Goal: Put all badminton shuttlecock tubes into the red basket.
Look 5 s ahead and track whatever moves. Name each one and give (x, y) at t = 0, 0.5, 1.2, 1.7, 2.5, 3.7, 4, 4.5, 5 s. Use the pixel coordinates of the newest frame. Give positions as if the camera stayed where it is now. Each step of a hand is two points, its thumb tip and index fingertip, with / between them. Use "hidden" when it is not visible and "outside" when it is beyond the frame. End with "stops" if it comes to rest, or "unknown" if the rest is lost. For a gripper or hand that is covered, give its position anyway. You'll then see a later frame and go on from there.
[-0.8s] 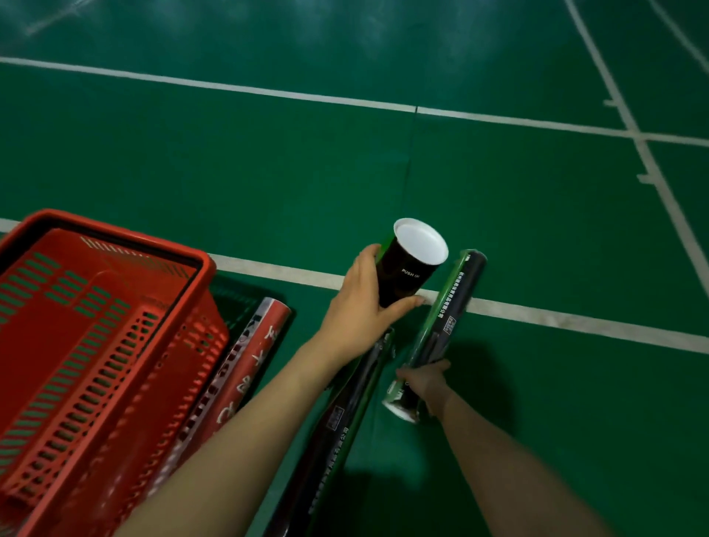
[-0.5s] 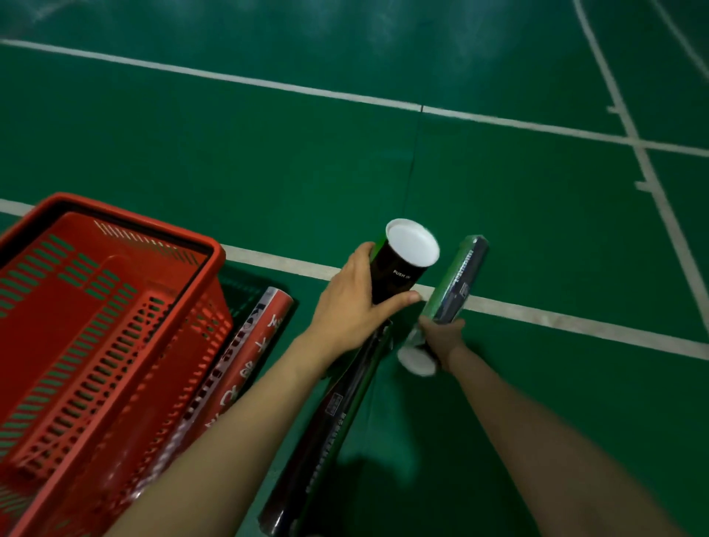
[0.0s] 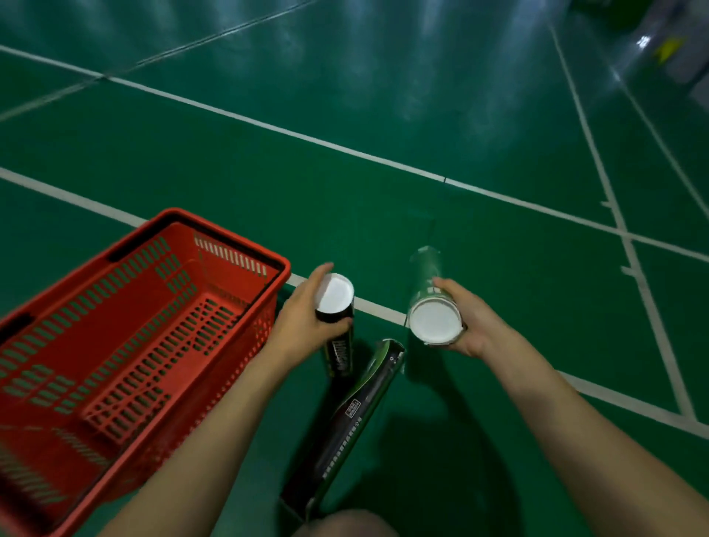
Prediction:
green and black 'Badminton Shuttlecocks' tube: (337, 329) (308, 369) (54, 316) (101, 341) (115, 357) (125, 370) stops
black and green shuttlecock tube with white cap: (430, 297) (343, 261) (201, 261) (185, 351) (173, 376) (171, 387) stops
dented black and green shuttlecock tube: (347, 424) (347, 424) (347, 424) (347, 424) (347, 424) (347, 424) (347, 424) (344, 425) (347, 410)
left hand: (353, 322)/(333, 266) (313, 364)/(280, 314) outside (55, 349)/(7, 374) (55, 414)/(21, 385) (164, 365)/(163, 348) (233, 377)/(239, 361) (255, 407)/(256, 367) (264, 407)/(256, 363)
right hand: (430, 283)/(426, 298) (315, 259)/(323, 273) (138, 264)/(149, 283) (116, 346)/(135, 356) (93, 397)/(132, 381) (182, 361)/(191, 349) (277, 325)/(274, 314) (344, 396)/(377, 375) (333, 396)/(362, 397)

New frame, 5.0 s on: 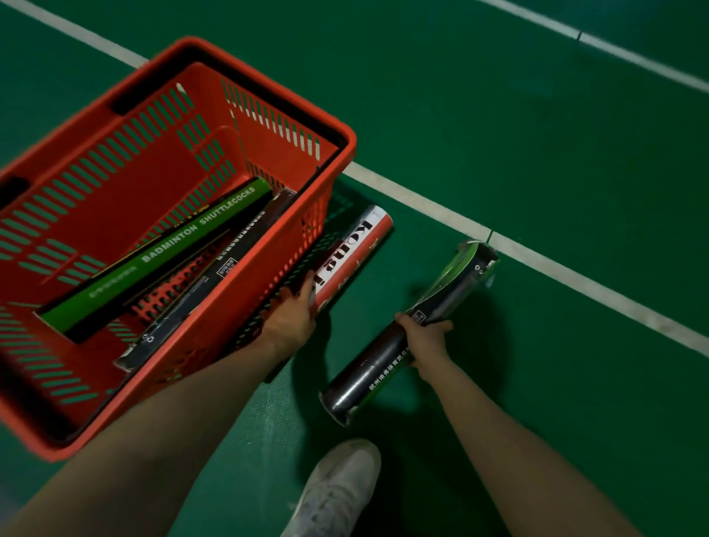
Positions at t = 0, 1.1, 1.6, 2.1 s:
dented black and green shuttlecock tube: (407, 333) (172, 176) (146, 254) (176, 278)
red and white shuttlecock tube: (318, 288) (42, 154) (73, 206) (126, 222)
left hand: (312, 318)/(305, 267) (66, 220)/outside (98, 227)/(77, 170) (127, 242)/(136, 209)
right hand: (395, 319)/(428, 324) (141, 63)/(294, 109) (126, 212)/(221, 208) (189, 253)/(221, 205)

